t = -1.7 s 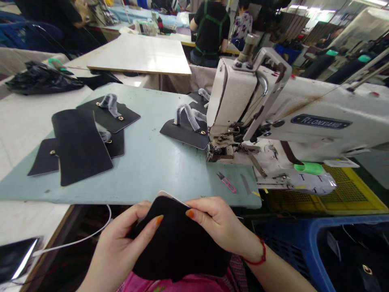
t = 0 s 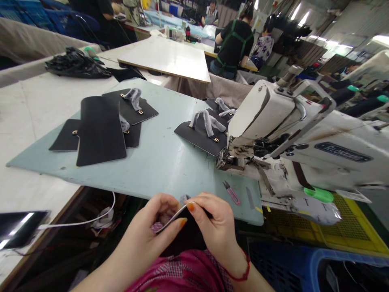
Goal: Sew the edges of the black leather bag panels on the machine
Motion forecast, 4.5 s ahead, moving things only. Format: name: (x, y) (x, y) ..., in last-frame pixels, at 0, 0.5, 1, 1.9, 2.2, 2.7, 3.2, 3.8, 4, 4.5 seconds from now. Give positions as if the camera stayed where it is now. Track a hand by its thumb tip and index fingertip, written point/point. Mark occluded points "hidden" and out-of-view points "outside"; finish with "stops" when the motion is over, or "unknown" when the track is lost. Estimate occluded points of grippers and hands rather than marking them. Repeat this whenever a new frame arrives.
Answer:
black leather bag panel with wrapped handle: (177, 223) (188, 237) (175, 183) (184, 184) (208, 143) (210, 155) (211, 153) (210, 150) (210, 145) (208, 149)
left hand: (181, 215)/(181, 218) (175, 210)/(181, 219) (167, 222)/(181, 207) (188, 201)/(187, 200) (212, 164)/(208, 165) (215, 155)/(213, 154) (218, 154)/(215, 153) (217, 154)/(213, 152) (214, 158)/(212, 157) (213, 158)/(210, 157)
right hand: (188, 205)/(179, 210) (198, 210)/(192, 219) (214, 206)/(201, 194) (198, 206)/(192, 219) (216, 174)/(210, 183) (222, 164)/(214, 175) (223, 162)/(215, 172) (223, 162)/(213, 171) (223, 162)/(214, 172) (221, 164)/(212, 175)

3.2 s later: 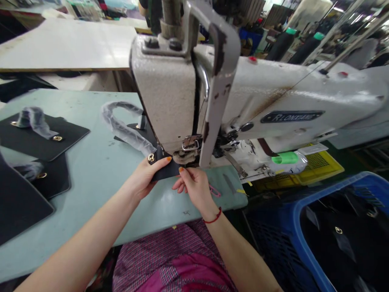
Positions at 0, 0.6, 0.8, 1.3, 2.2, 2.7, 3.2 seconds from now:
black leather bag panel with wrapped handle: (163, 161) (162, 157) (158, 151) (157, 157) (157, 158) (147, 144) (134, 163)
left hand: (171, 159)/(171, 157) (171, 159)/(170, 156) (170, 165)/(170, 162) (169, 166)/(168, 163) (166, 164)/(166, 162) (166, 165)/(165, 166) (171, 174)/(167, 171)
right hand: (180, 166)/(177, 181) (180, 166)/(175, 180) (179, 166)/(176, 181) (179, 169)/(174, 186) (175, 165)/(166, 178) (176, 165)/(171, 181) (180, 165)/(182, 184)

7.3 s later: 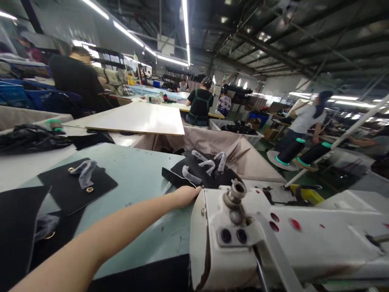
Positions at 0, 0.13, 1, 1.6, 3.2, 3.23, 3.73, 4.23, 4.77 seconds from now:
black leather bag panel with wrapped handle: (149, 274) (149, 274) (129, 277) (117, 289) (124, 280) (123, 280) (118, 275) (109, 264) (106, 266)

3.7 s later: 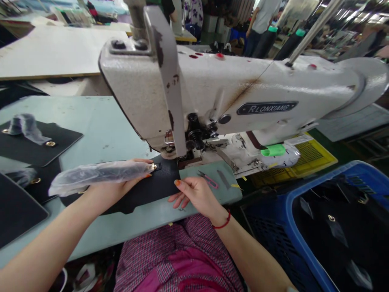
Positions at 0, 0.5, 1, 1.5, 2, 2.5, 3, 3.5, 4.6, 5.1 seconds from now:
black leather bag panel with wrapped handle: (128, 187) (117, 184) (115, 186) (121, 189) (140, 178) (139, 179) (139, 178) (136, 175) (144, 200) (139, 203)
right hand: (175, 180)/(177, 192) (176, 183)/(178, 197) (176, 180)/(177, 196) (173, 167)/(175, 186) (172, 162)/(175, 179) (172, 164)/(176, 179) (173, 167)/(176, 179) (179, 187)/(176, 196) (188, 181)/(183, 181) (163, 168)/(161, 179)

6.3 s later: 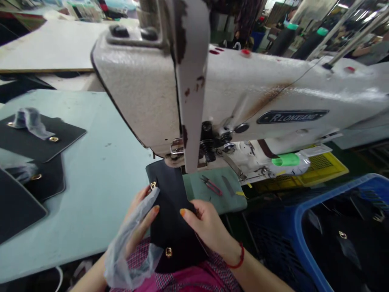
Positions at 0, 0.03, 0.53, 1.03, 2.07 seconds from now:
black leather bag panel with wrapped handle: (173, 215) (174, 218) (175, 229) (175, 227) (168, 204)
left hand: (156, 201)/(151, 184) (160, 204)/(156, 187) (174, 203)/(169, 195) (174, 199)/(170, 193) (169, 169)/(167, 165)
right hand: (182, 209)/(188, 219) (182, 211)/(184, 219) (182, 217)/(181, 227) (182, 212)/(182, 225) (176, 179)/(179, 192)

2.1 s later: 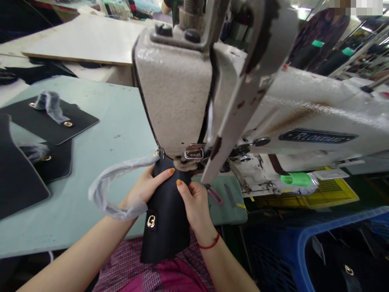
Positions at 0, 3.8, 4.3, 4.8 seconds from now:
black leather bag panel with wrapped handle: (167, 207) (159, 184) (167, 181) (166, 181)
right hand: (179, 182)/(180, 196) (176, 176)/(174, 188) (178, 180)/(181, 194) (179, 179)/(179, 192)

